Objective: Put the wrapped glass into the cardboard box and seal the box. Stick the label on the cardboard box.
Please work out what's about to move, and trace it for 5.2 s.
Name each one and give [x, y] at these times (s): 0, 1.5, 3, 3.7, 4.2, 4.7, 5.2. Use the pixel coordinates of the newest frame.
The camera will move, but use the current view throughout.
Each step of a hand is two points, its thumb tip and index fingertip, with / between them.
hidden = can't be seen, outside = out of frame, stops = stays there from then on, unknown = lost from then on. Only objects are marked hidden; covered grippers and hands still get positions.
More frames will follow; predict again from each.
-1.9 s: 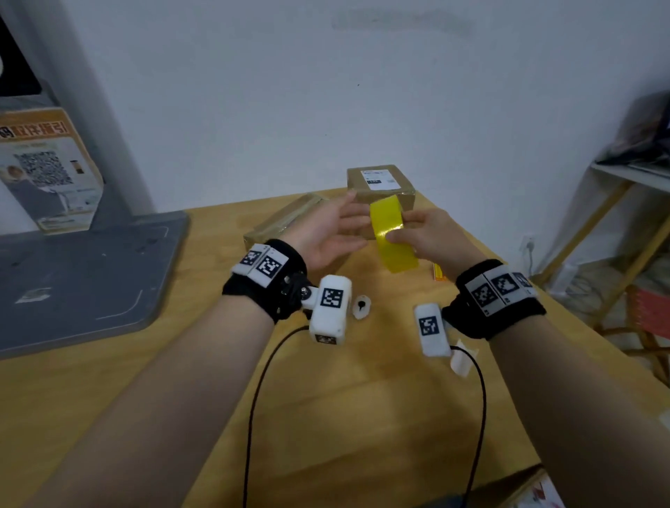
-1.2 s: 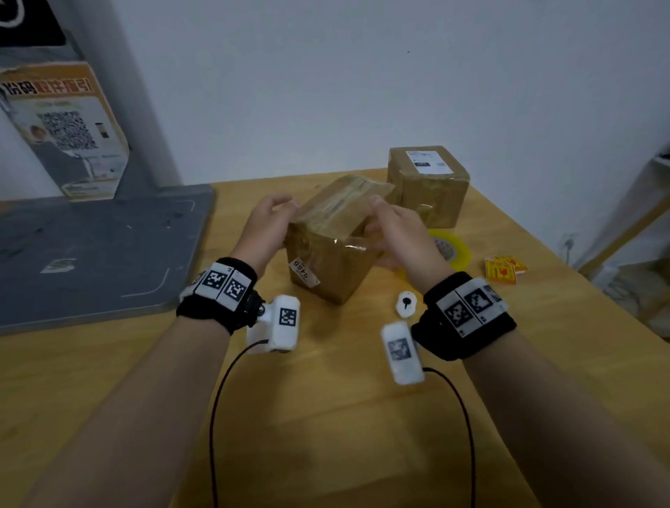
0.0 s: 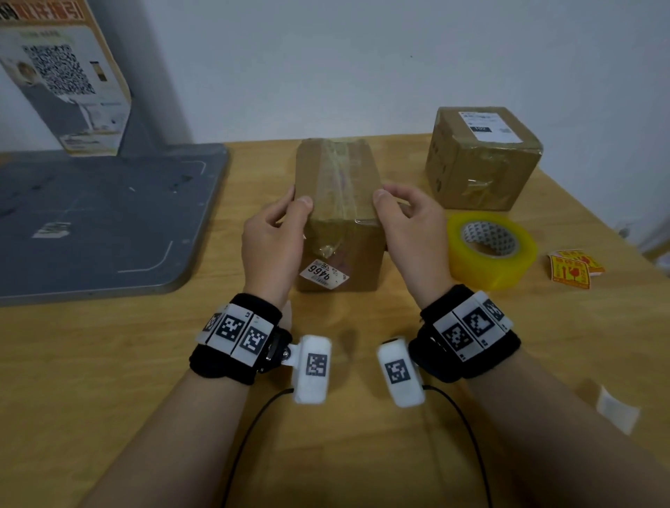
long taped cardboard box with 9466 sticker: [339, 214] [351, 208] [349, 189] stops
white roll of labels: hidden hidden outside outside [218, 301] [362, 257] [364, 280]
left hand: [303, 199]/[298, 188] [332, 215]/[333, 190] outside outside [261, 279]/[251, 254] [375, 254]/[367, 233] [380, 265]/[365, 255]
right hand: [378, 189]/[376, 192] [386, 220]/[388, 203] outside [2, 325]/outside [267, 266]/[263, 261] [375, 234]/[366, 238] [370, 241]/[363, 244]

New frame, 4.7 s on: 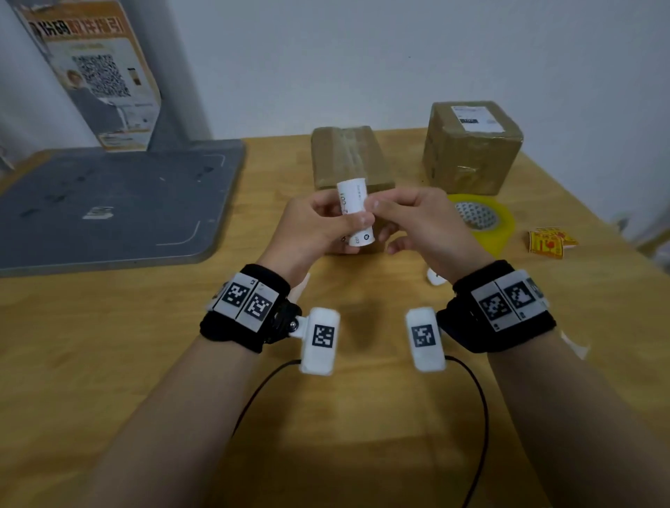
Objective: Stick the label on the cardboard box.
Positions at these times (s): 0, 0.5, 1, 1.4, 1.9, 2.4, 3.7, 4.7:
white roll of labels: [356, 212] [357, 227] [360, 228] [370, 222] [359, 218] [367, 219] [362, 239] [342, 260]
left hand: [369, 219]/[364, 204] [373, 227]/[362, 221] [370, 225]/[371, 218] [357, 221]/[368, 217] [356, 216]/[379, 230] [362, 217]/[380, 230] [378, 249]/[356, 242] [351, 252]/[360, 247]
right hand: [369, 203]/[363, 207] [365, 207]/[360, 211] [374, 206]/[364, 210] [369, 209]/[362, 220] [376, 203]/[371, 211] [372, 207]/[361, 208] [365, 234]/[361, 216] [361, 257]/[359, 241]

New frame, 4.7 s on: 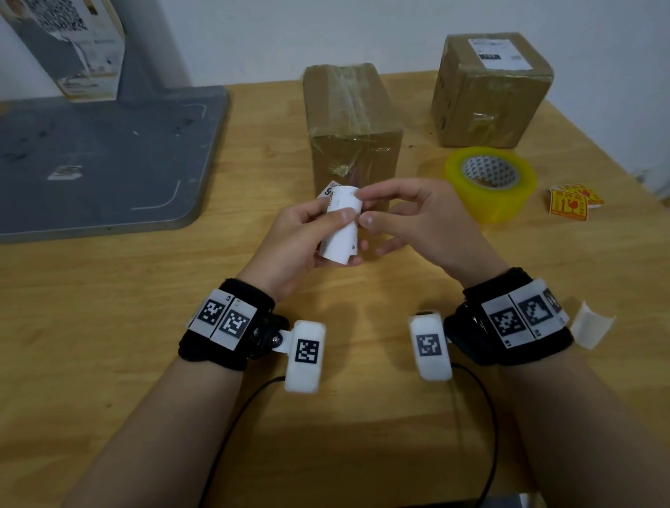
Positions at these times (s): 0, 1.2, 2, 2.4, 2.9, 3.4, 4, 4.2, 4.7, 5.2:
white roll of labels: [341, 224] [332, 231] [327, 233] [332, 229] [337, 227] [339, 225] [312, 206] [312, 207] [282, 204] [166, 232]
white shipping label printed 102: hidden [378, 213] [356, 242] [365, 240] [376, 239] [372, 237] [376, 216] [378, 213] [398, 201] [333, 199]
left hand: [351, 215]/[361, 208] [335, 214]/[350, 217] [360, 216]/[362, 215] [355, 197]/[369, 209] [356, 193]/[373, 204] [357, 193]/[372, 199] [326, 169]/[343, 183] [323, 174]/[337, 185] [290, 179]/[293, 185] [180, 246]/[167, 235]
right hand: [362, 220]/[360, 201] [406, 189]/[407, 201] [363, 215]/[375, 226] [361, 203]/[373, 223] [368, 198]/[370, 218] [369, 197]/[373, 216] [385, 193]/[387, 216] [385, 184]/[392, 209] [397, 177]/[397, 189] [342, 201]/[356, 200]

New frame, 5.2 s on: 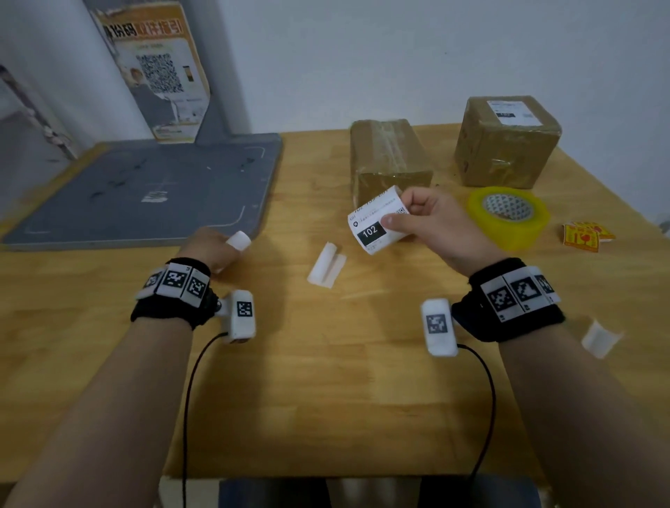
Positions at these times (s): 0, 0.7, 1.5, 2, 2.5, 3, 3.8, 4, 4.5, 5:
white roll of labels: [237, 244] [226, 258] stops
white shipping label printed 102: [378, 220] [394, 217] [411, 130] [397, 133] [403, 134] [408, 129] [384, 129] [394, 130] [442, 140] [527, 174]
curled white label backing paper: hidden hidden hidden hidden hidden hidden hidden hidden [423, 165] [484, 188]
left hand: [246, 256]/[233, 247] [361, 193]/[372, 208] [405, 157]/[405, 142] [384, 143]/[391, 147] [381, 142]/[394, 144] [385, 141]/[399, 144] [394, 148]/[400, 154] [391, 144]/[399, 155] [403, 154]/[405, 167] [453, 196]/[452, 200]
right hand: [384, 222]/[397, 221] [401, 222]/[398, 218] [406, 144]/[412, 145] [394, 149]/[398, 149] [401, 144]/[405, 146] [403, 143]/[406, 145] [396, 149]/[404, 151] [410, 142]/[410, 149] [464, 144]/[457, 157] [595, 157]/[588, 164]

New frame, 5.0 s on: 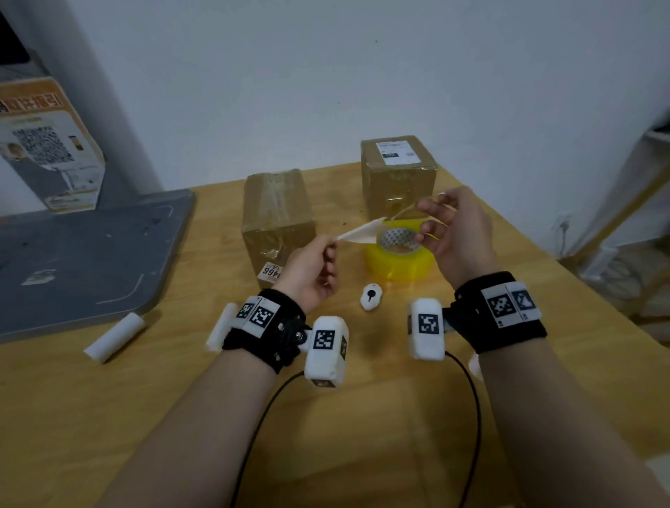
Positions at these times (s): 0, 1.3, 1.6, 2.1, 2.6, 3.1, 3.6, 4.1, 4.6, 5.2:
white shipping label printed 102: [393, 216] [380, 198] [352, 197] [343, 196] [292, 199] [258, 170] [266, 178] [270, 173] [276, 182] [278, 196]
curled white label backing paper: [356, 234] [352, 293] stops
left hand: [336, 242]/[333, 247] [349, 178]/[341, 159] [352, 206]/[362, 173] [325, 218]/[341, 208] [266, 199]/[269, 169] [249, 188]/[250, 178] [264, 199]/[265, 184] [254, 192]/[258, 202] [258, 191]/[248, 195] [264, 193]/[260, 204]
right hand: [442, 195]/[437, 203] [405, 195]/[404, 210] [379, 199]/[381, 214] [355, 184]/[350, 203] [306, 175]/[302, 199] [274, 156]/[280, 163] [282, 153]/[282, 146] [283, 134]/[291, 138] [280, 146]/[286, 152] [280, 177]/[291, 181]

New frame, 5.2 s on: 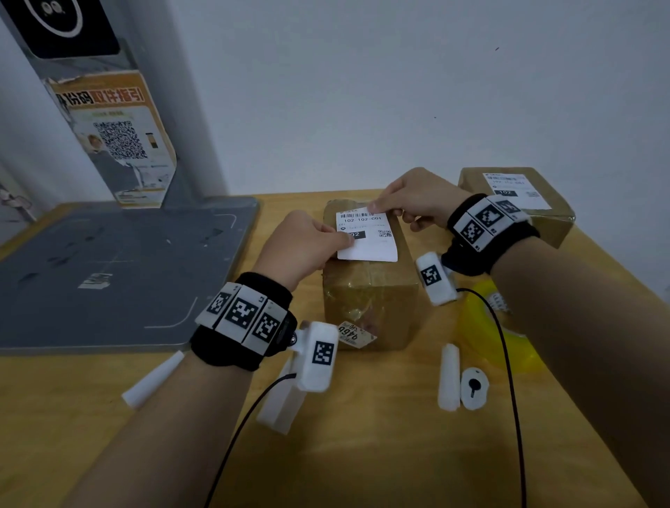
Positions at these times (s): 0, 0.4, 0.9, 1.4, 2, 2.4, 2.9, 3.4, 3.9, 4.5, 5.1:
left hand: [353, 232]/[345, 245] [361, 234]/[346, 244] [361, 244]/[341, 261] [355, 223]/[377, 225] [347, 211]/[364, 219] [343, 210]/[359, 211] [350, 206]/[361, 215] [341, 240]/[365, 248] [338, 245]/[364, 257] [365, 250]/[373, 256] [352, 215]/[365, 217]
right hand: [369, 209]/[380, 213] [373, 210]/[380, 214] [371, 217]/[380, 194] [384, 215]/[363, 239] [383, 199]/[362, 221] [393, 196]/[372, 211] [408, 213]/[377, 242] [399, 222]/[369, 251] [397, 233]/[367, 262] [407, 233]/[376, 257] [391, 197]/[367, 221]

